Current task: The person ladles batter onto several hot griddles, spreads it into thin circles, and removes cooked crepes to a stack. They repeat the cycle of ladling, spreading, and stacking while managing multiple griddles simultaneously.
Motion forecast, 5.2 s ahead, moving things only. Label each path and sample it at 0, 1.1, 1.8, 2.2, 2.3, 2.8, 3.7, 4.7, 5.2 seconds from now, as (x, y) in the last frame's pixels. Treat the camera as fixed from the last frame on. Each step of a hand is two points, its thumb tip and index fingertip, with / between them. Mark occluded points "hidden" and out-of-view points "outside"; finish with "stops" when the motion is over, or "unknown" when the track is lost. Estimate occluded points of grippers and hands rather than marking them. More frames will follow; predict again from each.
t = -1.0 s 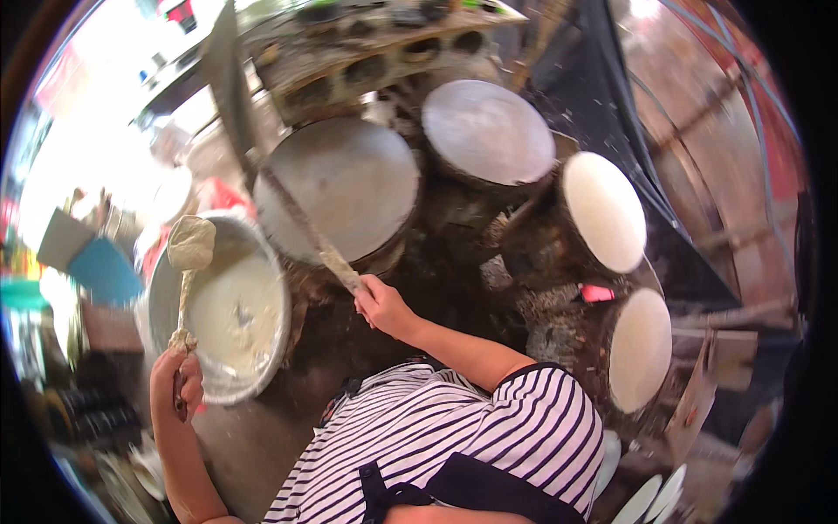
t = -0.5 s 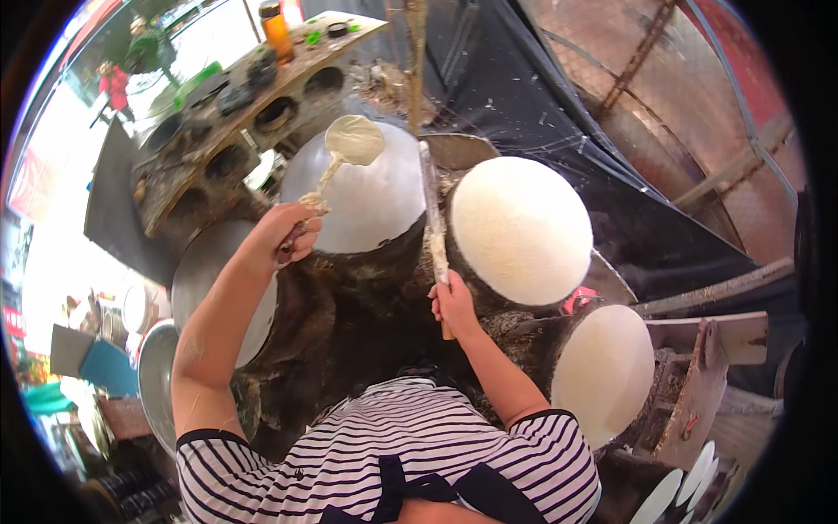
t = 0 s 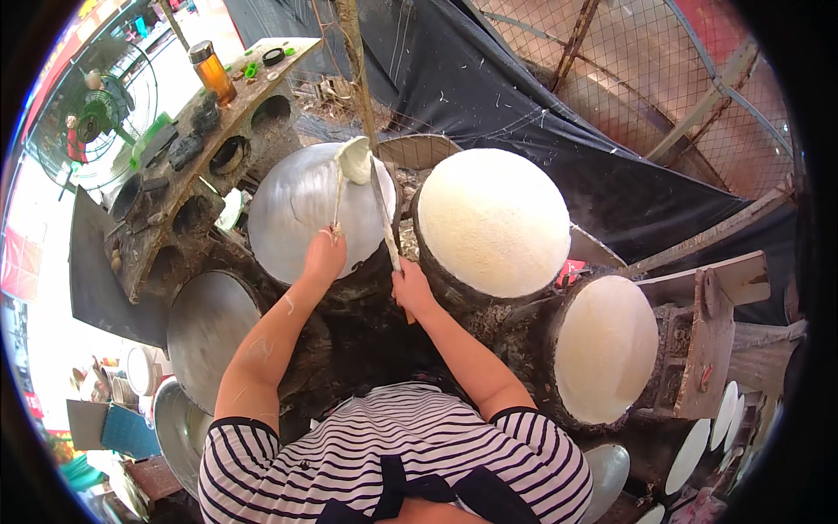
batter-coated metal ladle: (340, 193) (294, 165) (266, 183) (257, 204) (254, 208) (249, 227) (234, 259) (218, 284) (210, 295)
long wooden spreader stick: (389, 236) (376, 206) (363, 196) (347, 195) (328, 199) (307, 202) (312, 212) (312, 213) (324, 227)
left hand: (340, 237)/(334, 233) (305, 216)/(293, 201) (281, 212)/(287, 217) (266, 235)/(274, 242) (265, 240)/(272, 245) (260, 258)/(272, 259) (252, 288)/(263, 293) (237, 313)/(250, 319) (228, 331)/(244, 340)
right hand: (395, 274)/(392, 264) (379, 248)/(378, 236) (372, 234)/(369, 224) (358, 228)/(357, 218) (346, 234)/(344, 225) (338, 230)/(337, 223) (350, 222)/(341, 219) (360, 197)/(351, 198) (385, 201)/(372, 196)

